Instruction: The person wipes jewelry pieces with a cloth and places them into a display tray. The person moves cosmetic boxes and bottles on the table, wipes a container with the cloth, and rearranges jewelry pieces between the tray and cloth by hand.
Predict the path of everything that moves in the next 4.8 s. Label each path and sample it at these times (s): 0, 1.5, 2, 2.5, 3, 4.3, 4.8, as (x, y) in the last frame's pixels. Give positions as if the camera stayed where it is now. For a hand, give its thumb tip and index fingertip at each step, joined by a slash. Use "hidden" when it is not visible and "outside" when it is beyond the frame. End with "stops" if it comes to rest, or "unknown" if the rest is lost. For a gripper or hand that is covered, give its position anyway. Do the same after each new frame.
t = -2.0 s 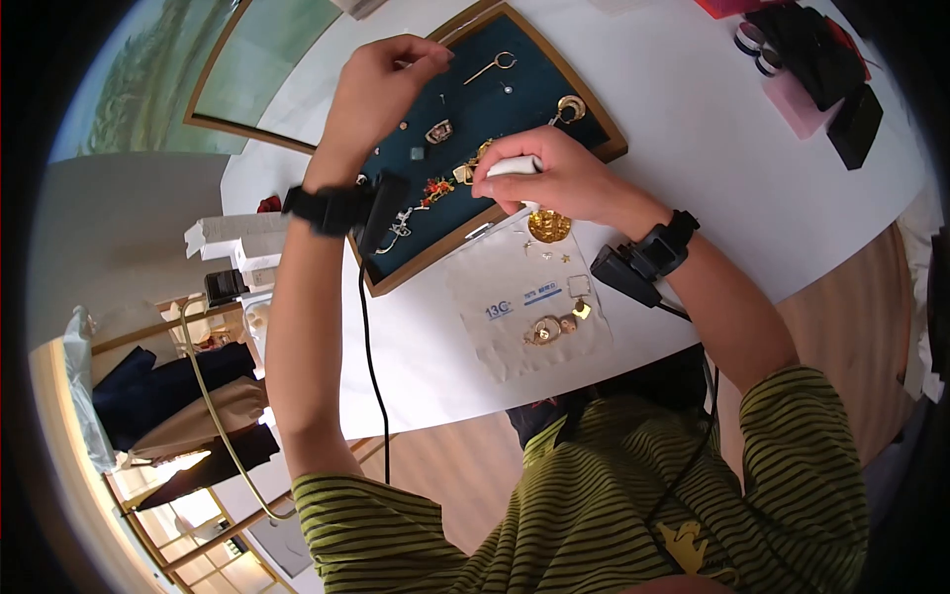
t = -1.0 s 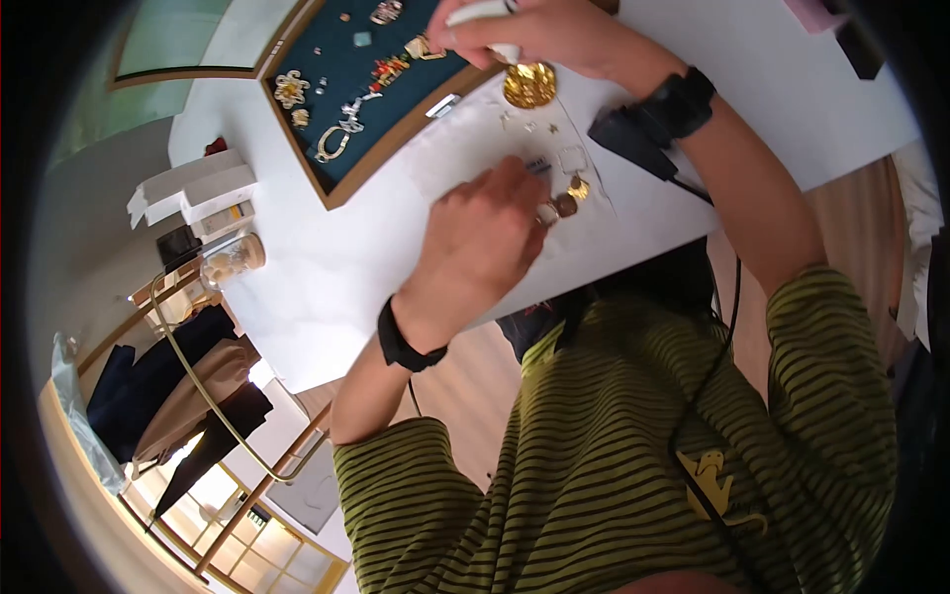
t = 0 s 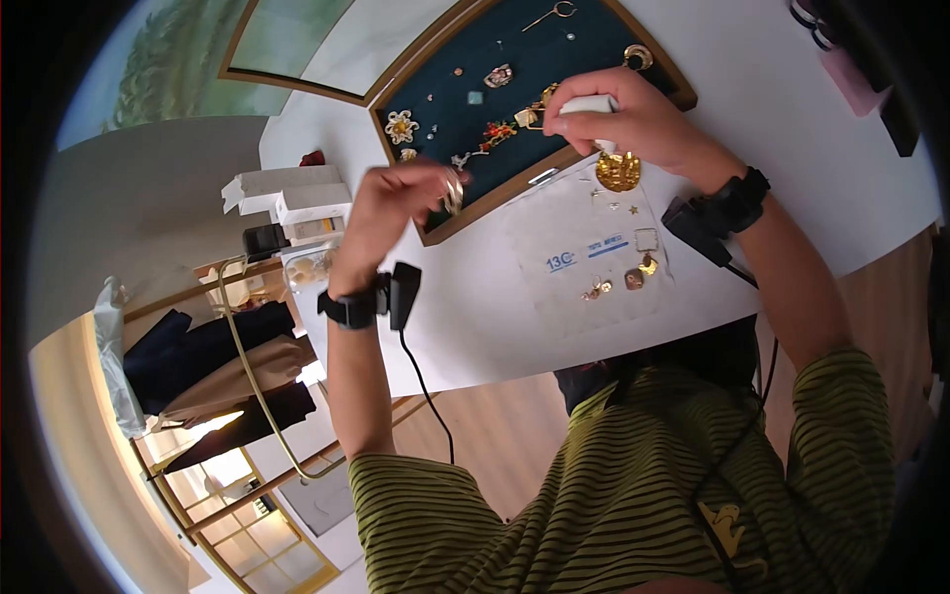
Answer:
small white spray bottle: (589, 108) (589, 107) (590, 106) (584, 111) (603, 151) (368, 61) (388, 54)
gold oval hoop: (451, 193) (391, 104) stops
large round gold brooch: (617, 171) (617, 171) (617, 171) (617, 171) (612, 173) (402, 73) (400, 66)
left hand: (441, 181)/(459, 180) (388, 102)/(380, 96) (374, 99)/(367, 99) (505, 225)/(480, 259) (543, 236)/(527, 258) (538, 235)/(515, 263) (540, 232)/(523, 261)
right hand: (559, 130)/(549, 133) (557, 129)/(547, 132) (556, 129)/(548, 133) (556, 134)/(550, 137) (580, 174)/(579, 159) (396, 95)/(396, 84) (392, 74)/(397, 63)

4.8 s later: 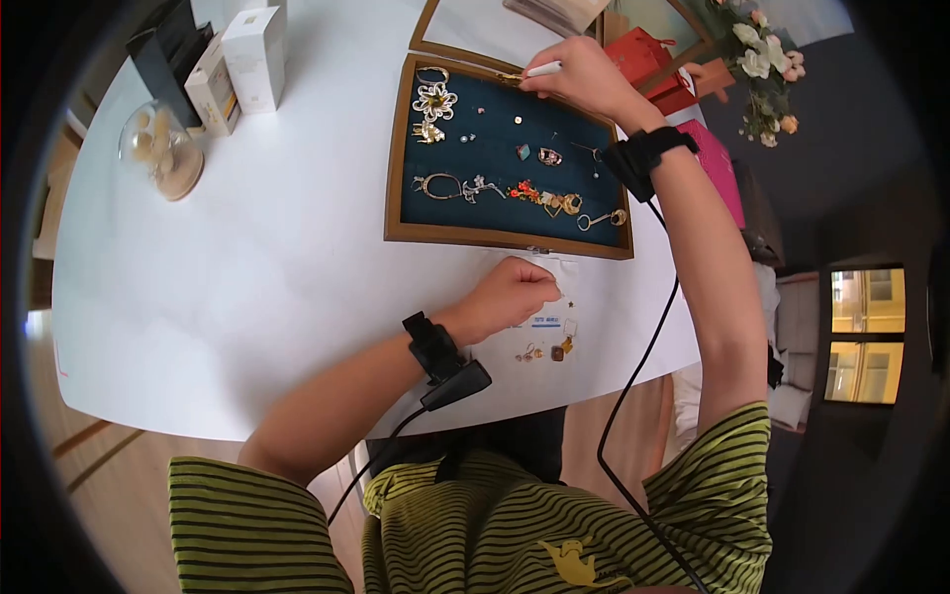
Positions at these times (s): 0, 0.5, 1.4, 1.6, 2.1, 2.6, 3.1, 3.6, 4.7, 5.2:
small white spray bottle: (543, 70) (503, 75) hidden hidden hidden hidden hidden hidden hidden (621, 284)
large round gold brooch: (514, 76) (480, 84) (485, 84) (484, 83) (481, 93) stops
square-frame earring with gold plate: (568, 336) (568, 336) (568, 336) (568, 336) (568, 336) (568, 336) (569, 338) (567, 336) (563, 340) (604, 300)
small rose-gold earring: (530, 352) (530, 352) (530, 352) (530, 352) (530, 352) (530, 352) (530, 352) (532, 348) (512, 290) (534, 297)
left hand: (556, 293)/(533, 309) (562, 292)/(532, 306) (564, 292)/(535, 309) (565, 293)/(534, 310) (565, 294)/(539, 312) (561, 294)/(543, 307) (556, 293)/(530, 300) (545, 359)/(547, 344) (550, 284)/(529, 299) (546, 283)/(538, 297)
right hand: (524, 80)/(528, 77) (502, 87)/(493, 79) (519, 91)/(496, 84) (519, 87)/(498, 81) (515, 99)/(495, 90) (573, 129)/(571, 114) (583, 337)/(581, 316) (584, 329)/(589, 315) (582, 318)/(581, 318) (616, 308)/(613, 287)

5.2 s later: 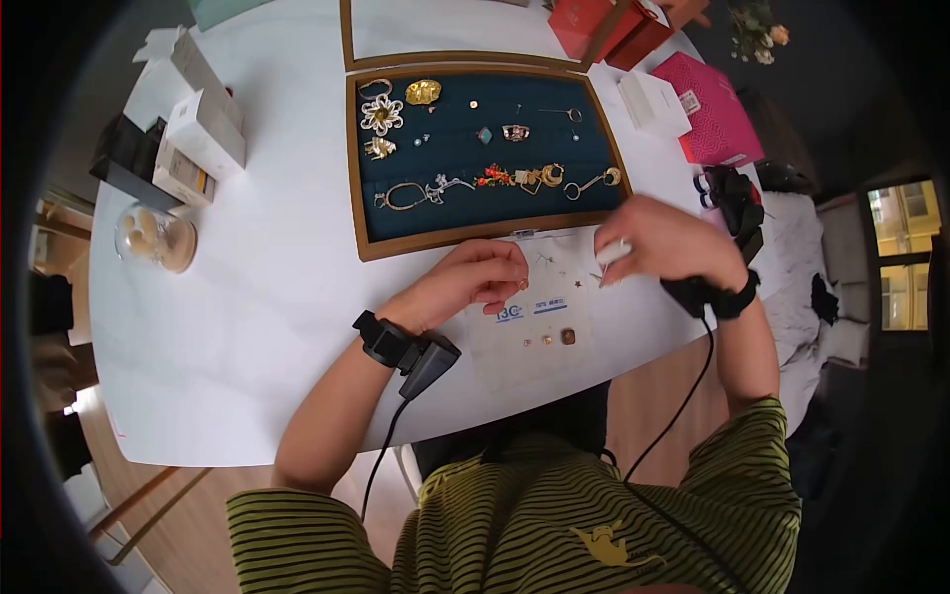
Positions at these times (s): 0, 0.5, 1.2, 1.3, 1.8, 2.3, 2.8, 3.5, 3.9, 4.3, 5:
small white spray bottle: (613, 252) (485, 43) (477, 51) (480, 49) (513, 43) (567, 285) (562, 296) (553, 79) (523, 60) (564, 43) (654, 280)
square-frame earring with gold plate: (598, 273) (481, 73) (471, 76) (475, 75) (476, 84) (476, 84) (476, 84) (476, 84) (476, 84) (476, 84) hidden
small rose-gold earring: (522, 284) (528, 300) (526, 299) (525, 300) (524, 294) (529, 287) (533, 292) (533, 96) (512, 80) (496, 82) hidden
left hand: (520, 270)/(515, 287) (523, 293)/(516, 304) (521, 291)/(517, 307) (520, 292)/(515, 308) (520, 286)/(515, 300) (520, 281)/(521, 292) (526, 287)/(523, 296) (527, 284)/(526, 299) (527, 286)/(520, 304) (530, 294)/(525, 312) (531, 336)/(526, 331)
right hand: (611, 280)/(605, 257) (471, 65)/(475, 61) (472, 73)/(476, 62) (474, 71)/(477, 62) (496, 69)/(493, 55) (544, 302)/(533, 269) (535, 303)/(536, 279) (539, 96)/(544, 86) (515, 80)/(521, 74) (537, 51)/(556, 45) (652, 254)/(646, 263)

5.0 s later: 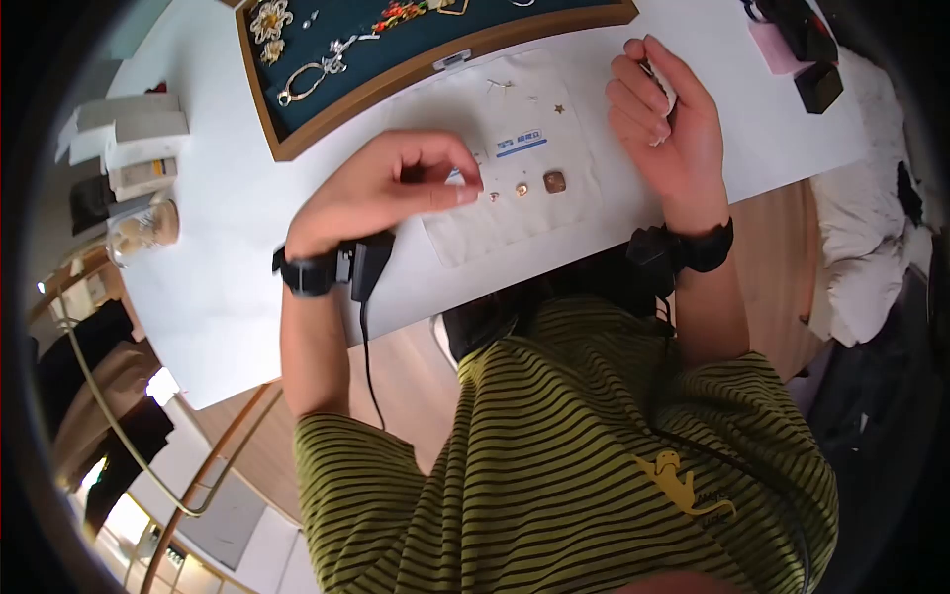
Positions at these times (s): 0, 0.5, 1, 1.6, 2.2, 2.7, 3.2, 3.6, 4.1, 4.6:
small white spray bottle: (662, 89) (688, 132) (665, 160) (644, 157) stops
small round gold stud earring: (522, 189) (522, 189) (505, 191) (484, 194) (480, 191) (481, 190) (483, 188) (481, 192) (482, 190) hidden
left hand: (469, 192)/(468, 186) (502, 202)/(511, 177) (503, 190)/(506, 179) (475, 204)/(479, 193) (481, 202)/(483, 185) (477, 201)/(483, 192) (466, 201)/(471, 193) (474, 203)/(472, 185) (472, 202)/(475, 178) (468, 204)/(476, 189)
right hand: (652, 51)/(637, 60) (689, 99)/(688, 114) (645, 131)/(629, 146) (615, 139)/(603, 146) (608, 139)/(599, 143) (606, 140)/(597, 142) (606, 142)/(596, 143) (603, 138)/(599, 145) (603, 137)/(600, 147) (605, 141)/(610, 151)

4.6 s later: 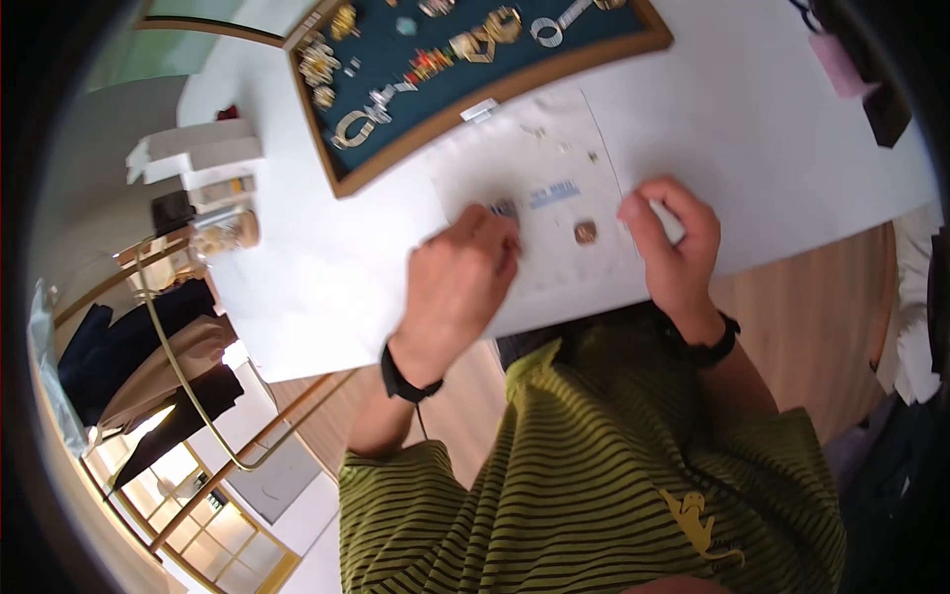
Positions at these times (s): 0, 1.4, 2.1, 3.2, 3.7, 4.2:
small white spray bottle: (667, 221) (638, 220) (561, 230) (517, 247) (535, 253) (537, 242)
small round gold stud earring: hidden hidden hidden (469, 240) (481, 245) (487, 231)
left hand: (500, 252)/(505, 240) (506, 253)/(505, 247) (488, 247)/(488, 239) (478, 246)/(484, 224) (482, 245)/(496, 231) (486, 235)/(492, 230)
right hand: (625, 200)/(631, 209) (598, 204)/(599, 212) (526, 241)/(526, 220) (490, 251)/(452, 234) (499, 258)/(474, 238) (495, 255)/(490, 235)

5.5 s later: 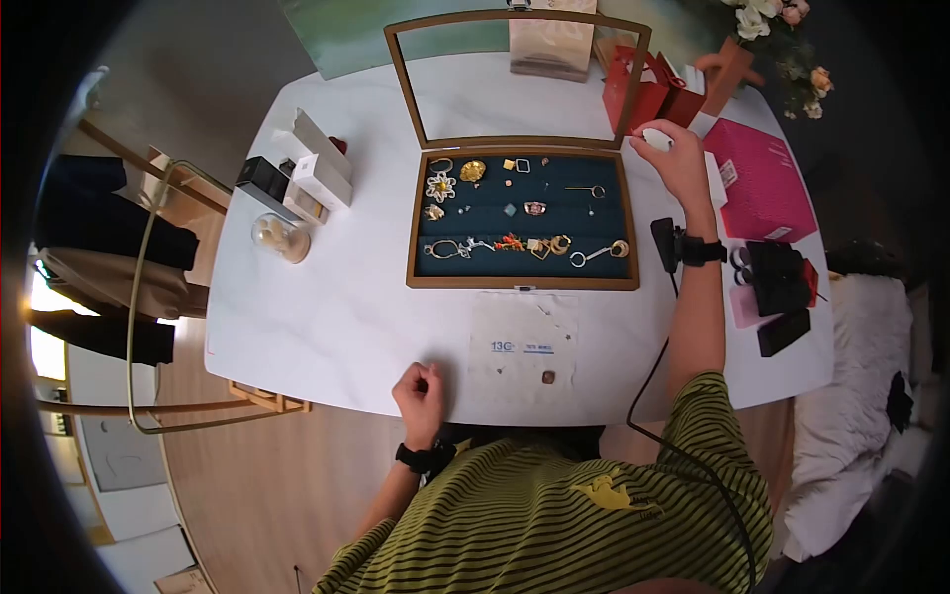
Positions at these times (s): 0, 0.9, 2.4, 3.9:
small white spray bottle: (656, 140) (598, 149) (598, 151) hidden
left hand: (432, 364)/(431, 386) (433, 364)/(431, 388) (432, 369)/(430, 391) (471, 369)/(461, 379)
right hand: (634, 141)/(638, 135) (588, 163)/(589, 157) (587, 160)/(585, 153) (578, 186)/(592, 224)

